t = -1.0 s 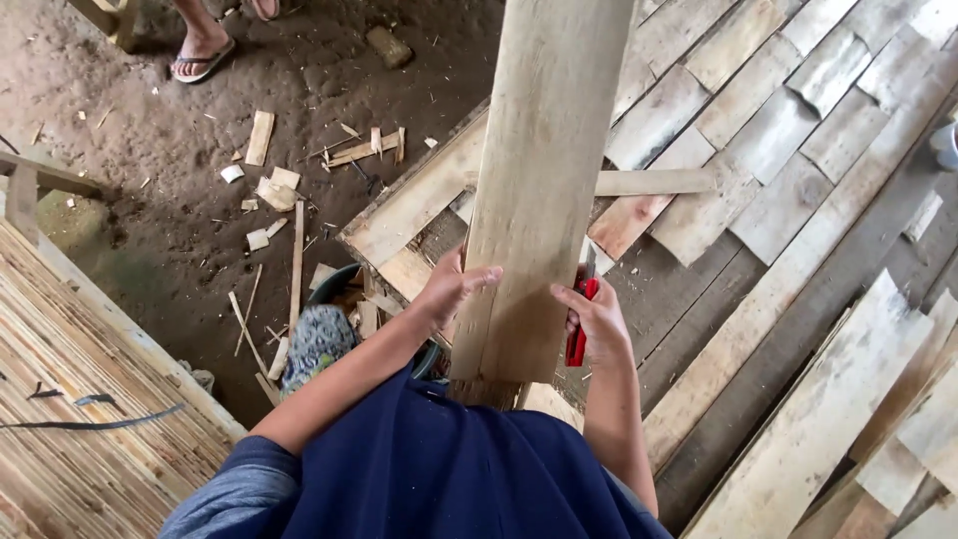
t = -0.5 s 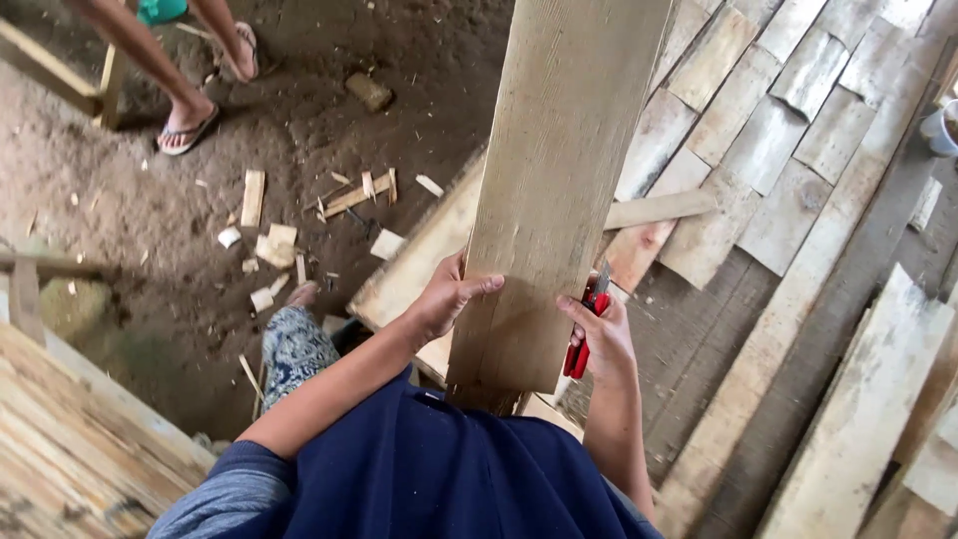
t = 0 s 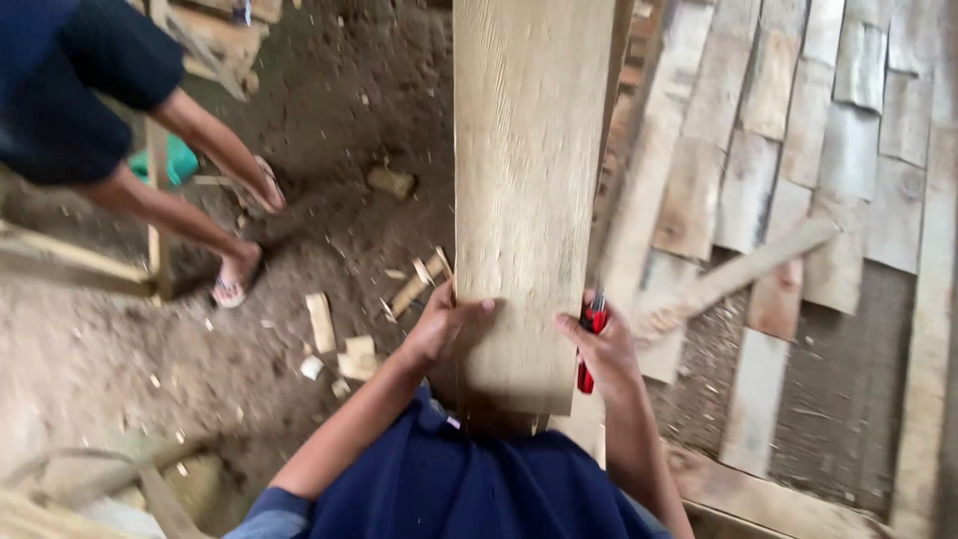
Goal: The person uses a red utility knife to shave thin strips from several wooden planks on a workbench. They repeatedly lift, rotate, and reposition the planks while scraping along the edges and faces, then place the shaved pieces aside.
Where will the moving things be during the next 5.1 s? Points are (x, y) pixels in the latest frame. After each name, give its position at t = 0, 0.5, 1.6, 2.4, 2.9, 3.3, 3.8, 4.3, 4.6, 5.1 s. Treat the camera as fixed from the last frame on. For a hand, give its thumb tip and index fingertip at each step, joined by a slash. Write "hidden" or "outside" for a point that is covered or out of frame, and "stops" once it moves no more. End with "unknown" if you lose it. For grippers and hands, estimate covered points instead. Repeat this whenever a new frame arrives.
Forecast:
red utility knife: (591, 337) (514, 298) (732, 178) (749, 140) (765, 91) (732, 95) (685, 291) (698, 302) (690, 373) (661, 422)
wide pale plank with dark-stained ends: (527, 195) (460, 149) (779, 62) (845, 76) (852, 49) (854, 9) (803, 131) (801, 136) (811, 175) (814, 268)
wide grayish plank with a knot: hidden hidden hidden (774, 30) (736, 32) stops
narrow wooden strip: (737, 277) (737, 277) (737, 277) (737, 277) (737, 277) (737, 277) (725, 265) (738, 280) (733, 365) (705, 417)
left hand: (497, 306)/(489, 288) (428, 255)/(426, 236) (669, 75)/(669, 109) (752, 10)/(736, 29) (783, 40)/(788, 46) (787, 56)/(798, 56) (747, 149)/(768, 136) (750, 155)/(765, 143) (749, 181)/(766, 173) (758, 255)/(786, 242)
right hand: (559, 319)/(578, 315) (476, 267)/(500, 272) (723, 145)/(739, 157) (754, 116)/(765, 132) (762, 78)/(769, 80) (729, 77)/(733, 91) (667, 275)/(677, 297) (687, 279)/(695, 304) (686, 347)/(685, 378) (662, 393)/(655, 428)

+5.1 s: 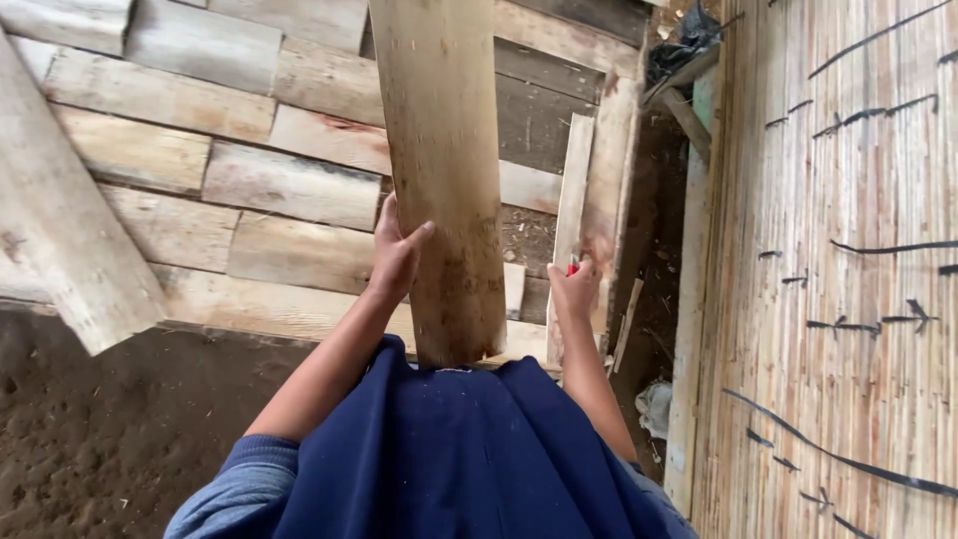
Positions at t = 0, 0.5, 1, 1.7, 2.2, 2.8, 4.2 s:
red utility knife: (572, 268) (575, 258) (577, 245) (580, 219) (614, 229) (602, 221) (580, 271)
wide pale plank with dark-stained ends: (445, 165) (441, 165) (419, 173) (297, 146) (479, 216) (546, 251) (585, 195)
narrow wooden strip: (569, 237) (572, 225) (507, 249) (401, 288) stops
left hand: (435, 221)/(412, 185) (457, 218)/(429, 188) (427, 231)/(395, 206) (479, 254)/(461, 225) (453, 244)/(446, 235) (497, 271)/(485, 286) (470, 229)/(478, 230)
right hand: (548, 268)/(573, 269) (558, 274)/(583, 263) (524, 286)/(531, 278) (543, 224)/(558, 197) (582, 231)/(586, 218) (577, 228)/(579, 223) (589, 234)/(590, 238)

